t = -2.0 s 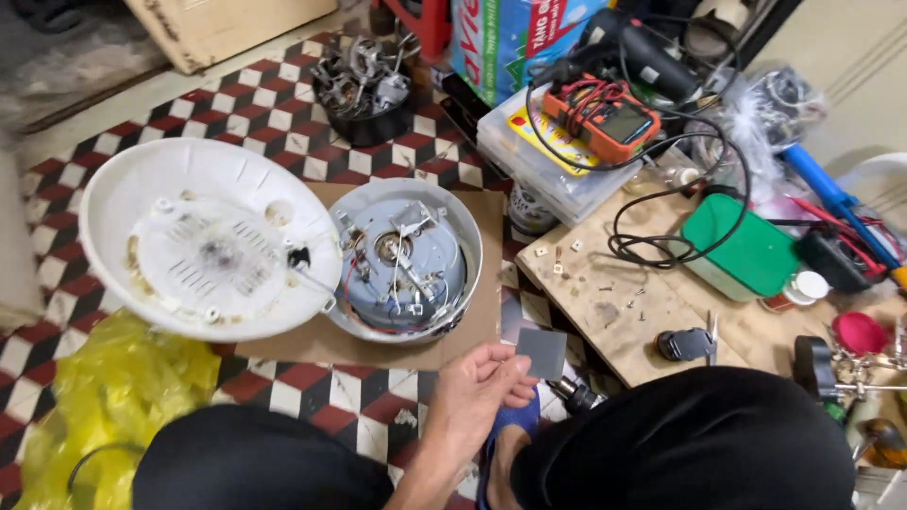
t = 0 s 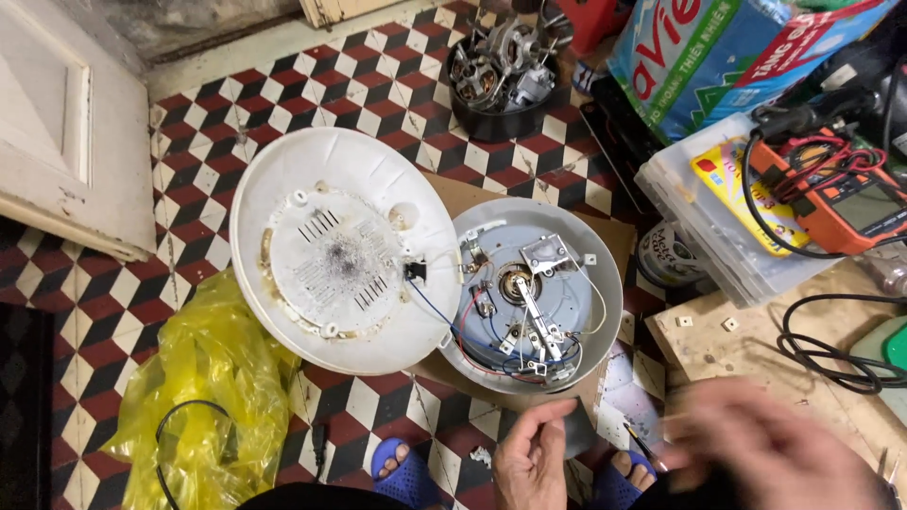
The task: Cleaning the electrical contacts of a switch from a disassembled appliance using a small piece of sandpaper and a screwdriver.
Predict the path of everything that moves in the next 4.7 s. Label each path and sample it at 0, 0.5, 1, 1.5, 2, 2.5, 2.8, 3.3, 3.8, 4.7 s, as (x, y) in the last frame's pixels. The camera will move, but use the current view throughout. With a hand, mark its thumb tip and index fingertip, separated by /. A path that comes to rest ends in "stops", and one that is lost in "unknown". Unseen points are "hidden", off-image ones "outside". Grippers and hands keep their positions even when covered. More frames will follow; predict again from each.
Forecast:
small gray sandpaper piece: (574, 429) hidden hidden hidden (560, 457) (569, 447) (568, 453) (577, 474) (574, 464) (534, 405)
brass switch contact strip: (642, 445) (550, 403) (552, 414) (548, 440) (539, 437) (536, 424) (545, 430) (560, 439) (555, 434) (515, 371)
left hand: (556, 431)/(572, 410) (543, 432)/(551, 419) (552, 435)/(556, 422) (536, 430)/(558, 434) (533, 438)/(540, 422) (537, 450)/(541, 436) (541, 457)/(539, 435) (558, 463)/(560, 432) (555, 462)/(547, 425) (513, 397)/(512, 379)
right hand: (716, 403)/(695, 405) (564, 428)/(549, 431) (566, 439)/(553, 448) (559, 448)/(546, 459) (606, 428)/(596, 426) (593, 437)/(584, 416) (595, 442)/(571, 435) (585, 438)/(567, 436) (585, 430)/(565, 429) (548, 385)/(534, 389)

